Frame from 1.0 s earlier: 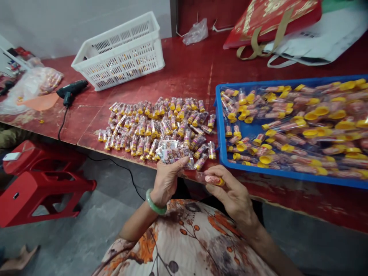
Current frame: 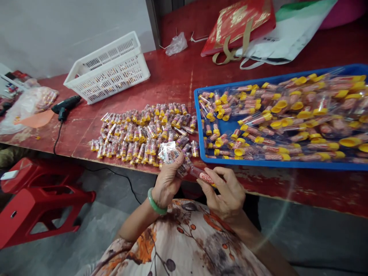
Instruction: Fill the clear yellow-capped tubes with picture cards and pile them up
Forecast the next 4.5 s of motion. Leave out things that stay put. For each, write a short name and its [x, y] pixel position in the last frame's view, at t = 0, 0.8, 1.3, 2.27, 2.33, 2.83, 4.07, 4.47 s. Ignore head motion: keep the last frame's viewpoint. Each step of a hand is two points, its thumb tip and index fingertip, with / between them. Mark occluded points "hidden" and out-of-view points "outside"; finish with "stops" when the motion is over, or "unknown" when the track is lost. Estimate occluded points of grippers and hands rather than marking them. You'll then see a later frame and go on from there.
bunch of printed picture labels: [170, 153] [173, 155] [171, 155] [183, 155] [183, 155] [178, 156] hidden [138, 182]
clear yellow-capped tube: [203, 176] [197, 174] [192, 171] [195, 164] [195, 164] [194, 163] hidden hidden
left hand: [185, 153]/[185, 149] [189, 162]/[186, 157] [188, 165]/[185, 157] [197, 169]/[196, 161] [196, 168]/[196, 162] [192, 159]/[193, 158] unknown
right hand: [203, 180]/[204, 170] [194, 179]/[198, 170] [195, 182]/[193, 167] [197, 176]/[199, 165] [197, 175]/[199, 165] [200, 174]/[198, 168] unknown

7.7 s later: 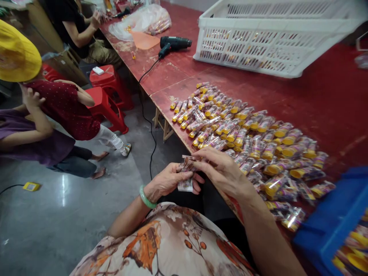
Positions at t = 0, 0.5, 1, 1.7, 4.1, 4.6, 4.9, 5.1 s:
bunch of printed picture labels: [186, 166] [190, 170] [181, 177] [149, 155] hidden hidden hidden hidden
left hand: [195, 174]/[199, 179] [194, 187]/[201, 186] [181, 179]/[185, 177] [149, 153]/[152, 158] unknown

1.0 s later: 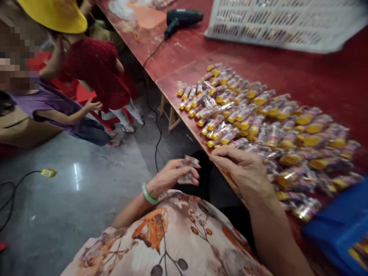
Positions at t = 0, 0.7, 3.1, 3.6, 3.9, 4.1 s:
bunch of printed picture labels: [190, 165] [156, 144] hidden hidden hidden hidden
left hand: [190, 167]/[194, 165] [156, 142]/[159, 147] unknown
right hand: [212, 157]/[212, 162] [170, 142]/[169, 144] unknown

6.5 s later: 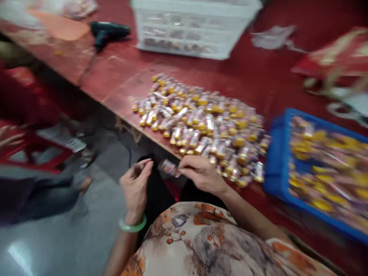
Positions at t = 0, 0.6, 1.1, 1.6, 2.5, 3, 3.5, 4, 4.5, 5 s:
bunch of printed picture labels: [140, 167] [222, 188] [243, 167] [234, 159] [235, 160] [233, 161] [230, 163] [226, 163] [235, 166] [234, 168]
clear yellow-capped tube: hidden hidden hidden [294, 204] [275, 191] [270, 190] [269, 188] [274, 192] [276, 193] [271, 191]
single printed picture label: [170, 168] [216, 175] [261, 183] [253, 165] [258, 172] [256, 176] [255, 174] [256, 175] [259, 178] [256, 176]
left hand: [154, 164]/[153, 164] [228, 191]/[227, 196] [271, 175]/[247, 174] [261, 160]/[240, 162] [261, 160]/[241, 164] [256, 160]/[237, 166] [252, 162]/[236, 165] [249, 163]/[232, 168] [260, 167]/[237, 170] [258, 171]/[237, 175]
right hand: [179, 170]/[178, 174] [237, 193]/[233, 193] unknown

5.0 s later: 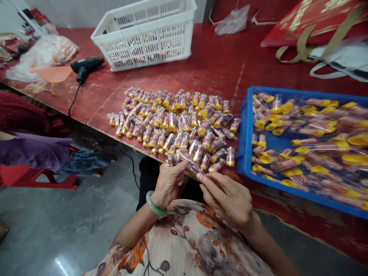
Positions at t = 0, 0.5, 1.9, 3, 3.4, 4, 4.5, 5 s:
bunch of printed picture labels: [174, 160] [167, 162] [175, 163] [175, 164] [174, 166] [178, 165] [186, 170] [190, 176]
clear yellow-capped tube: [202, 176] [200, 178] [205, 178] [213, 180] [209, 182] [202, 178] [202, 174] [206, 177]
single printed picture label: [191, 164] [187, 168] [194, 169] [197, 169] [199, 172] [200, 176] [201, 171] [205, 175]
left hand: [189, 160]/[181, 166] [181, 160]/[172, 170] [191, 162]/[183, 167] [190, 159]/[181, 170] [191, 161]/[180, 171] [196, 167]/[185, 173] [205, 178]/[196, 179] [213, 185]/[201, 184]
right hand: [204, 185]/[200, 175] [200, 184]/[194, 176] [210, 185]/[206, 177] [210, 182]/[207, 174] [208, 186]/[207, 176] [195, 183]/[200, 174] [211, 182]/[209, 179] [216, 185]/[211, 185]

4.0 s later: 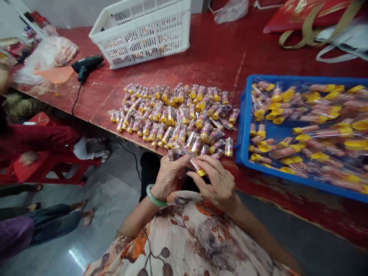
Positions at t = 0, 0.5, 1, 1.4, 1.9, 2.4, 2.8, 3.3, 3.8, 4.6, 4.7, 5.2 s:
bunch of printed picture labels: [175, 155] [182, 159] [185, 163] [183, 163] [180, 162] [175, 160] [160, 127] [185, 149] [191, 152] [181, 152] [180, 151] [182, 155]
clear yellow-capped tube: [197, 166] [197, 162] [200, 164] [197, 162] [193, 159] [188, 154] hidden hidden hidden hidden hidden hidden
single printed picture label: [195, 163] [195, 159] [199, 162] [196, 160] [193, 157] [188, 153] hidden hidden hidden hidden hidden hidden
left hand: [191, 155]/[182, 162] [199, 165]/[192, 167] [205, 170]/[196, 171] [199, 168]/[193, 172] [195, 167]/[186, 171] [192, 163]/[183, 169] [174, 133]/[163, 141] [188, 138]/[192, 138] [207, 157]/[204, 156] [198, 155]/[194, 152] [197, 153]/[193, 153] [199, 154]/[195, 154]
right hand: [191, 171]/[194, 161] [205, 169]/[203, 165] [209, 170]/[204, 170] [204, 171]/[200, 169] [200, 171]/[196, 170] [193, 169]/[188, 164] [237, 164]/[237, 158] [274, 143]/[263, 140] [219, 164]/[218, 165] [228, 168]/[226, 165] [232, 177]/[231, 171] [219, 181]/[228, 174]

